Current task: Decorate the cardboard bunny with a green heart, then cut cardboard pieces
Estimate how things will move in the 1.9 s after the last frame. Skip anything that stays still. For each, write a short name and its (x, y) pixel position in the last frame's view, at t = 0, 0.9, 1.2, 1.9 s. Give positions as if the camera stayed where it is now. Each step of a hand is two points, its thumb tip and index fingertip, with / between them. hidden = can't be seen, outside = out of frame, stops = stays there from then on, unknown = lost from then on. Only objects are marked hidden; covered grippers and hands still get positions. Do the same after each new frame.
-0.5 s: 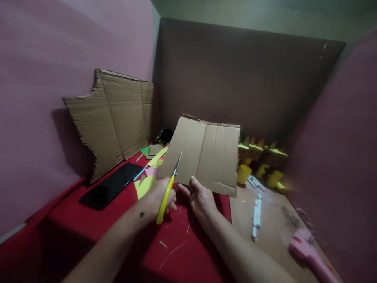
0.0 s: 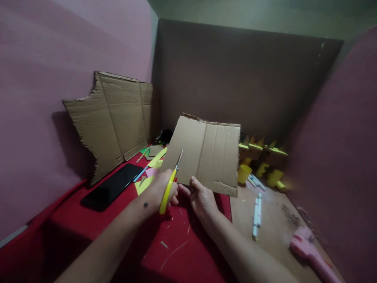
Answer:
scissors with yellow and red handles: (173, 178) (173, 179) (172, 179) (176, 167)
left hand: (174, 190)/(178, 187) (175, 180)/(174, 182) (175, 184)/(174, 186) (179, 179)/(181, 176)

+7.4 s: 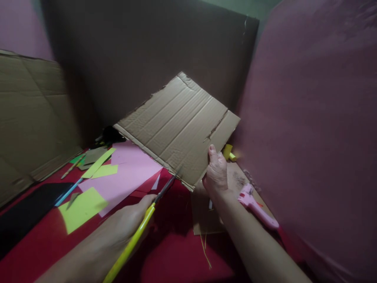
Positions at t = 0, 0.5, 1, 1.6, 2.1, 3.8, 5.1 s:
square brown cardboard sheet: (178, 130) (179, 131) (176, 133) (172, 136) (169, 138) (171, 145) (173, 155)
right hand: (211, 145)/(207, 144) (211, 146)/(206, 145) (209, 146)/(206, 145) (209, 148)/(206, 146) (203, 152)/(202, 152) (199, 154)/(198, 153) (194, 159)/(191, 157)

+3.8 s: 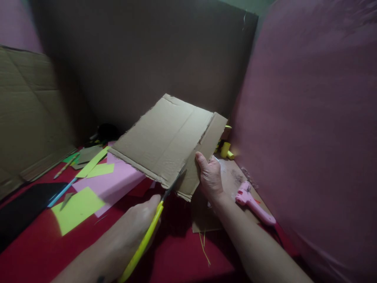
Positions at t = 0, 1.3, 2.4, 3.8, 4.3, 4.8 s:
scissors with yellow and red handles: (159, 209) hidden (162, 199) (155, 194) (159, 200) (131, 181)
square brown cardboard sheet: (169, 143) (171, 153) hidden (165, 150) (167, 143) (40, 134)
right hand: (198, 152)/(196, 151) (192, 157)/(189, 155) unknown

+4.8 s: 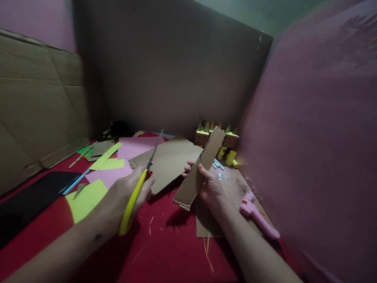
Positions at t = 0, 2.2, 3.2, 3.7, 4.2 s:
scissors with yellow and red handles: (143, 178) (147, 220) stops
narrow cardboard strip: (200, 168) hidden (195, 178) (193, 172) (190, 173)
left hand: (153, 177)/(148, 180) (130, 130)/(125, 131) (184, 182)/(179, 188) (182, 176)/(176, 181) (179, 175)/(178, 173)

